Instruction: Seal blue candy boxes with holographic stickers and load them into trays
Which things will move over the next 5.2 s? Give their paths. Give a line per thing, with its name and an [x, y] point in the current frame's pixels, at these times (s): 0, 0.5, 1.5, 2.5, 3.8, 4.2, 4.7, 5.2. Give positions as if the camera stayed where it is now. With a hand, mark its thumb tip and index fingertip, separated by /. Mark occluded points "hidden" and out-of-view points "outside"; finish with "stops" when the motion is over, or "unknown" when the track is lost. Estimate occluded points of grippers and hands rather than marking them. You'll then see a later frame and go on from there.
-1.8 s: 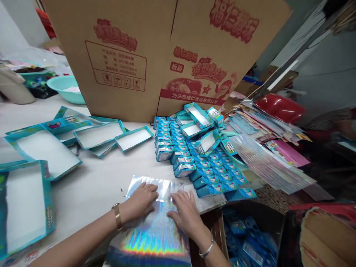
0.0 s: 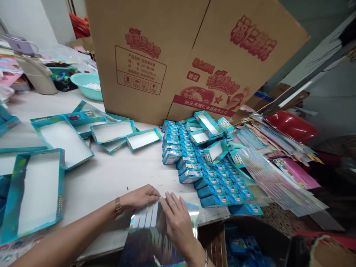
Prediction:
holographic sticker sheet: [156, 237] [159, 234] [164, 185] [164, 185] [164, 185] [164, 185] [164, 185] [161, 220]
holographic sticker strip: hidden [163, 203] [170, 149] [169, 138] [169, 137] [169, 137] [169, 137] hidden
holographic sticker strip: hidden hidden [174, 164] [173, 150] [168, 130] [169, 132] [169, 133] hidden
right hand: [173, 214]/[160, 198] [172, 221]/[161, 207] [172, 142]/[173, 147] [172, 136]/[174, 136] [173, 126]/[174, 123] [175, 130]/[173, 127] [177, 131]/[174, 128] [169, 196]/[165, 183]

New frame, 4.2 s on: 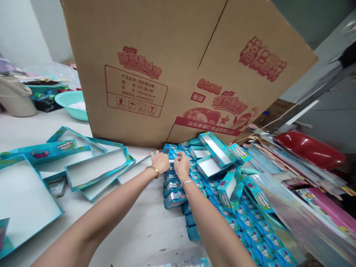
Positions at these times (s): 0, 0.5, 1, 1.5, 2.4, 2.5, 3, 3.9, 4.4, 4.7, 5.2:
holographic sticker sheet: [175, 264] [175, 264] outside outside outside outside outside hidden hidden hidden hidden
holographic sticker strip: hidden hidden hidden outside outside outside [174, 179] [172, 155] stops
holographic sticker strip: hidden hidden hidden hidden hidden outside [182, 200] [177, 166] [177, 151] [173, 148] [172, 149]
left hand: [168, 162]/[168, 163] [167, 166]/[166, 166] outside/[168, 256] outside [161, 264]/outside [163, 257]/[165, 251] [172, 176]/[170, 186] [172, 154]/[167, 159] [170, 143]/[172, 155] [174, 147]/[170, 151] [168, 146]/[167, 149]
right hand: [179, 158]/[176, 154] [181, 160]/[178, 156] outside/[171, 258] outside outside outside [177, 170]/[180, 174] [176, 155]/[176, 153] [180, 140]/[180, 142] [177, 140]/[179, 140] [179, 147]/[179, 143]

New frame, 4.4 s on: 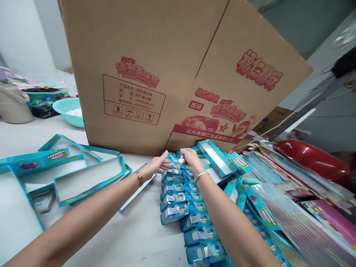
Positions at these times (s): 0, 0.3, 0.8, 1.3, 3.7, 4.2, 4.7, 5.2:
holographic sticker strip: hidden hidden hidden hidden hidden outside outside [166, 202]
left hand: [168, 153]/[170, 165] [172, 157]/[167, 161] [166, 155]/[165, 158] [167, 156]/[167, 159] outside outside/[172, 255] outside/[175, 258] [167, 208]/[164, 218]
right hand: [178, 149]/[179, 150] [175, 149]/[177, 149] [177, 156]/[178, 151] [177, 159]/[175, 155] outside outside outside [169, 196]/[172, 199]

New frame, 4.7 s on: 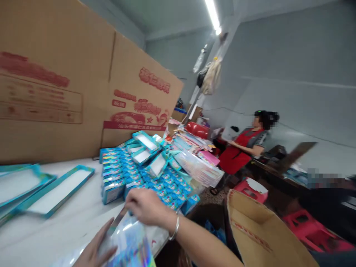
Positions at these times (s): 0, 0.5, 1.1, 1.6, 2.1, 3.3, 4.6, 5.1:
holographic sticker sheet: [125, 246] [120, 256] stops
row of blue candy boxes: [112, 174] [112, 174] [112, 174] [112, 174] [112, 174] [112, 174] [114, 175] [86, 190]
holographic sticker strip: [119, 217] [99, 177] [106, 148] [108, 151] [108, 151] [107, 151] hidden hidden
left hand: [117, 239]/[118, 217] [98, 178]/[99, 189] [101, 150]/[103, 154] [106, 152]/[105, 157] [107, 153]/[107, 155] [106, 150]/[105, 155] [118, 151]/[115, 152] [105, 158]/[104, 159]
right hand: [131, 204]/[130, 207] [101, 172]/[106, 174] [111, 145]/[112, 147] [113, 149]/[113, 151] [113, 150]/[112, 149] [112, 150]/[111, 149] [114, 192]/[114, 165] [76, 219]/[83, 187]

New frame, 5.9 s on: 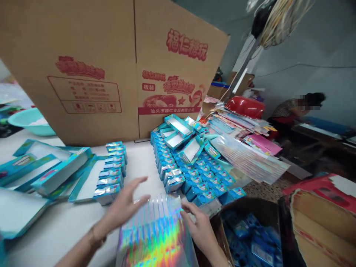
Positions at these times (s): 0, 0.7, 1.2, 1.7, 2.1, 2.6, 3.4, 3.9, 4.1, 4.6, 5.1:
holographic sticker sheet: [156, 234] [157, 256] [161, 251] [161, 251] [160, 251] stops
holographic sticker strip: hidden hidden hidden hidden hidden [172, 210] [172, 206] [175, 205] [173, 210] [175, 202] [176, 203]
left hand: [146, 189]/[146, 174] [160, 222]/[162, 203] [163, 201]/[164, 206] stops
right hand: [182, 209]/[178, 203] [171, 205]/[166, 200] [174, 208]/[167, 202] [174, 215]/[168, 209] [175, 212]/[170, 208] [176, 217]/[169, 209] [178, 222]/[170, 211] [181, 206]/[174, 195] [178, 202]/[174, 200] [180, 205]/[174, 203] [183, 213]/[176, 207]

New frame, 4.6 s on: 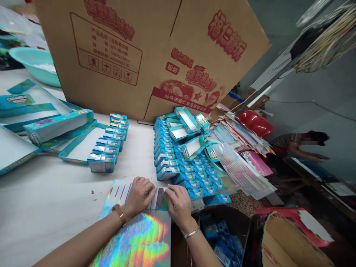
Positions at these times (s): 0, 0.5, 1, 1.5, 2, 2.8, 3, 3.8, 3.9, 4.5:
holographic sticker sheet: [138, 228] [137, 228] [138, 226] [137, 227] [137, 228] [141, 201] stops
holographic sticker strip: hidden hidden [154, 197] [154, 197] [160, 203] [164, 151] [163, 147] stops
holographic sticker strip: [166, 190] [166, 191] [166, 192] [167, 192] hidden hidden hidden [168, 166] stops
left hand: [155, 188]/[153, 193] [155, 187]/[153, 192] [155, 188]/[153, 193] [155, 187]/[153, 192] [154, 187]/[153, 190] [160, 148]/[157, 158] [160, 144]/[155, 152] [159, 145]/[157, 152] [159, 145]/[157, 151] [156, 152]/[155, 158]
right hand: [170, 193]/[165, 191] [171, 202]/[165, 195] [171, 199]/[165, 194] [169, 201]/[164, 198] [169, 203]/[169, 209] [168, 145]/[171, 151] [168, 144]/[170, 149] [167, 147]/[168, 151] [168, 147]/[168, 151] [169, 148]/[170, 147]

